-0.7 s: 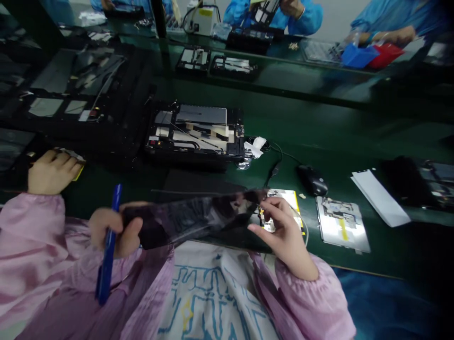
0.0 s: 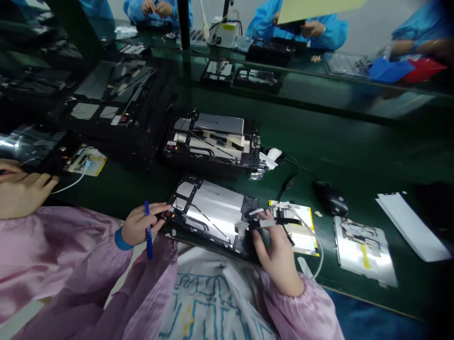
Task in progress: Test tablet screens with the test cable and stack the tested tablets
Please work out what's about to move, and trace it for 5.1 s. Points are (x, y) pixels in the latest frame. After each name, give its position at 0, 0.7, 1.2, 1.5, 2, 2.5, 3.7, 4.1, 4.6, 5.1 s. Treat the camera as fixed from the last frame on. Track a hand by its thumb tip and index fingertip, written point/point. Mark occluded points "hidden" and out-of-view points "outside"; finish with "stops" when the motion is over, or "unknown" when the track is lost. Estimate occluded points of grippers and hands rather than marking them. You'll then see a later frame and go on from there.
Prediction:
black tablet screen assembly: (213, 215) (213, 212) (213, 212) (213, 212) (213, 212) (210, 221) hidden (204, 99) stops
black tablet screen assembly: (213, 138) (213, 138) (213, 138) (213, 138) (213, 138) (213, 138) (213, 138) (213, 138) (204, 135) (210, 214)
blue marker pen: (148, 230) (191, 213) (221, 232) (206, 219) (203, 222) (163, 212) (159, 196) (141, 195) (147, 192) (146, 214)
left hand: (164, 220)/(154, 228) (227, 220)/(231, 223) (236, 240)/(237, 244) (235, 223)/(225, 223) (231, 223)/(220, 225) (186, 207)/(189, 207) (173, 180)/(174, 186) (154, 183)/(152, 181) (158, 185)/(153, 183) (163, 202)/(158, 204)
right hand: (254, 232)/(250, 224) (270, 193)/(263, 199) (260, 175)/(257, 176) (249, 225)/(243, 224) (243, 231)/(238, 235) (240, 234)/(245, 220) unknown

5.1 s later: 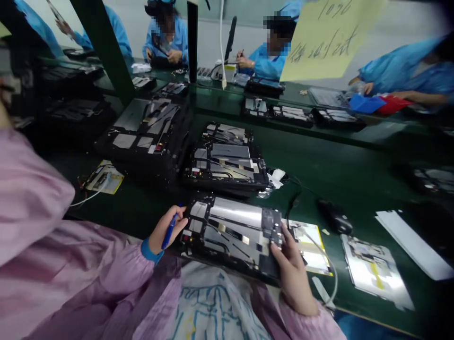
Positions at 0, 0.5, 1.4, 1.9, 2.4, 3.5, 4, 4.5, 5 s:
black tablet screen assembly: (231, 231) (223, 230) (238, 237) (223, 224) (242, 233) (247, 234) (257, 227) stops
blue marker pen: (170, 230) (179, 224) (165, 234) (170, 240) (175, 245) (196, 214) (293, 244) (292, 230) (289, 231)
right hand: (275, 243)/(281, 222) (243, 234)/(240, 225) (290, 273)/(252, 264) (267, 247)/(255, 230) (285, 231)/(276, 234) (285, 243)/(281, 230) (310, 238)/(308, 228) (308, 242)/(303, 233) (292, 245)/(296, 234)

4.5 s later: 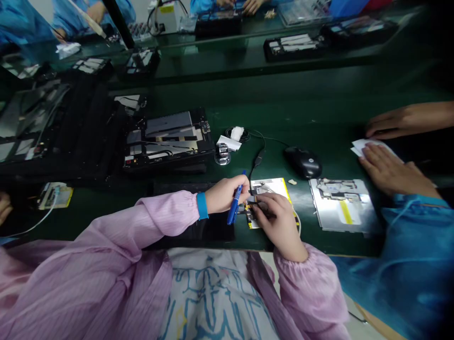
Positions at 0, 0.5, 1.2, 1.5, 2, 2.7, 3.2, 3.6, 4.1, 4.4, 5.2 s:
blue marker pen: (236, 200) (241, 200) (240, 199) (240, 200) (239, 198) (240, 199) (251, 216) (238, 210) (239, 212) (239, 211) (235, 205)
left hand: (249, 195)/(244, 195) (238, 195)/(241, 196) (236, 194)/(240, 196) (238, 194)/(241, 199) (237, 196)/(240, 197) (240, 197)/(241, 198) (266, 213)/(257, 210) (240, 203)/(241, 206) (240, 205)/(241, 210) (240, 205)/(242, 208) (248, 206)/(240, 202)
right hand: (256, 206)/(253, 198) (245, 212)/(247, 201) (242, 211)/(246, 198) (243, 211)/(246, 198) (243, 210)/(246, 198) (240, 212)/(241, 199) (269, 208)/(267, 206) (262, 210)/(256, 208) (258, 211)/(251, 206) (257, 212)/(250, 204) (252, 214)/(247, 204)

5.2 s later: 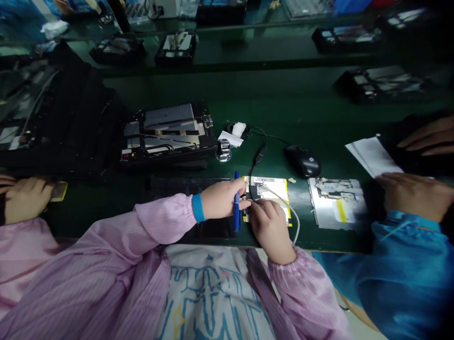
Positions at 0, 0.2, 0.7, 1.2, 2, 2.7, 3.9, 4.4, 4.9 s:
black tablet screen assembly: (190, 207) (190, 207) (187, 213) (183, 215) (189, 215) (188, 215) (190, 212) stops
blue marker pen: (236, 202) (196, 200) (141, 200) (124, 202) (126, 204) (129, 204) (119, 205) (122, 201) (122, 202)
left hand: (249, 203)/(241, 198) (214, 198)/(206, 193) (148, 193)/(143, 193) (136, 189)/(128, 191) (139, 191)/(135, 194) (140, 193)/(136, 195) (139, 193)/(131, 194) (142, 192)/(133, 192) (143, 192)/(134, 192)
right hand: (252, 211)/(247, 201) (253, 210)/(247, 202) (251, 199)/(258, 185) (227, 209)/(235, 185) (182, 236)/(177, 221) (169, 249)/(161, 233) unknown

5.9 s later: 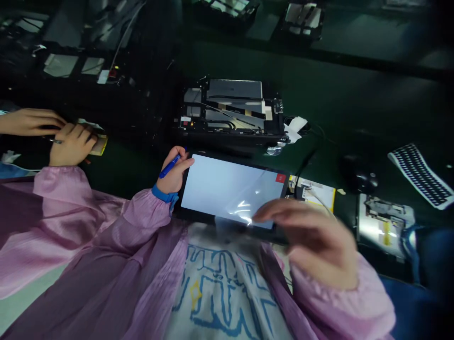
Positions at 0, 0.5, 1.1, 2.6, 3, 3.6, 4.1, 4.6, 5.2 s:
blue marker pen: (170, 166) (170, 166) (168, 166) (168, 164) (168, 164) (171, 166) (171, 166) (169, 164) (165, 152)
white test cable: (336, 225) (336, 225) (336, 225) (336, 225) (336, 225) (336, 225) (336, 225) (336, 225) (313, 200)
left hand: (195, 161)/(183, 158) (194, 161)/(182, 158) (189, 157)/(182, 159) (189, 154)/(182, 155) (190, 154)/(183, 156) (191, 156)/(184, 157) (191, 156)/(185, 158) (190, 154)/(184, 156) (191, 145)/(183, 150)
right hand: (285, 249)/(277, 219) (413, 81)/(332, 102) (221, 194)/(222, 173) (267, 222)/(275, 206) (271, 221)/(275, 207) (264, 220)/(281, 195) (230, 227)/(225, 216) (229, 230)/(229, 213) (308, 191)/(301, 194)

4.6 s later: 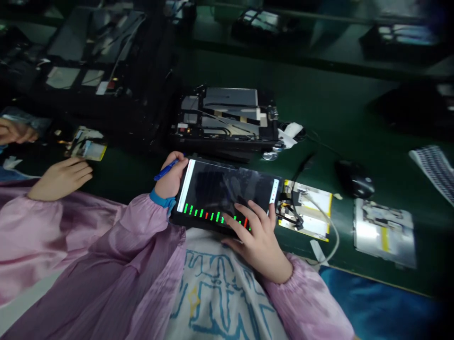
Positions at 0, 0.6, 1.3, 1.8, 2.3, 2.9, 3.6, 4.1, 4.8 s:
black tablet screen assembly: (227, 196) (222, 192) (213, 192) (213, 192) (214, 192) (214, 192) (224, 198) (222, 200) (219, 197)
blue marker pen: (167, 170) (162, 158) (155, 157) (157, 157) stops
white test cable: (336, 232) (313, 205) (287, 202) (284, 202) (285, 202) (282, 203) (282, 209) (275, 214) (278, 211)
left hand: (187, 160)/(181, 161) (188, 151)/(180, 156) (175, 150)/(176, 150) (177, 150)/(177, 150) (175, 152)/(180, 150) (182, 149)/(179, 152) (181, 155)/(177, 155) stops
right hand: (226, 235)/(225, 219) (303, 197)/(297, 199) (287, 199)/(282, 208) (283, 200)/(279, 204) (286, 199)/(283, 206) (280, 200)/(278, 207) (282, 212)/(275, 210) (274, 218)/(268, 215) (278, 215)/(271, 209)

